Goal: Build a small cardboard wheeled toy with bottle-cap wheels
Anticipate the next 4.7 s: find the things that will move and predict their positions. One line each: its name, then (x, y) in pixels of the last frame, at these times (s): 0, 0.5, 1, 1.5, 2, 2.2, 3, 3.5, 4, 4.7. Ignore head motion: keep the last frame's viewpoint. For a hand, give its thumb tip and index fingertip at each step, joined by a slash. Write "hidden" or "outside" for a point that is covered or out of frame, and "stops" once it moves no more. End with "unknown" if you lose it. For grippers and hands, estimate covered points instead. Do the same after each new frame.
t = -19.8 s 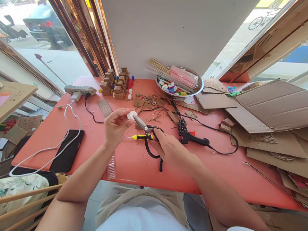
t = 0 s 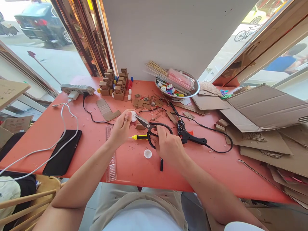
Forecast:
white bottle cap: (133, 116) (132, 117) (140, 120) (137, 116) (138, 118) (138, 118) (140, 119) (143, 121) (146, 124) (151, 132)
black-handled scissors: (152, 130) (152, 129) (154, 129) (157, 129) (156, 130) (156, 132) (163, 128) (179, 147) (180, 154) (180, 162)
left hand: (133, 109)/(134, 117) (134, 109)/(136, 117) (140, 112)/(142, 118) (138, 115)/(137, 116) (138, 116)/(134, 118) (138, 116)/(135, 116) (145, 122)/(142, 114) (148, 124)/(143, 117) (153, 129)/(146, 122) (157, 137)/(151, 130)

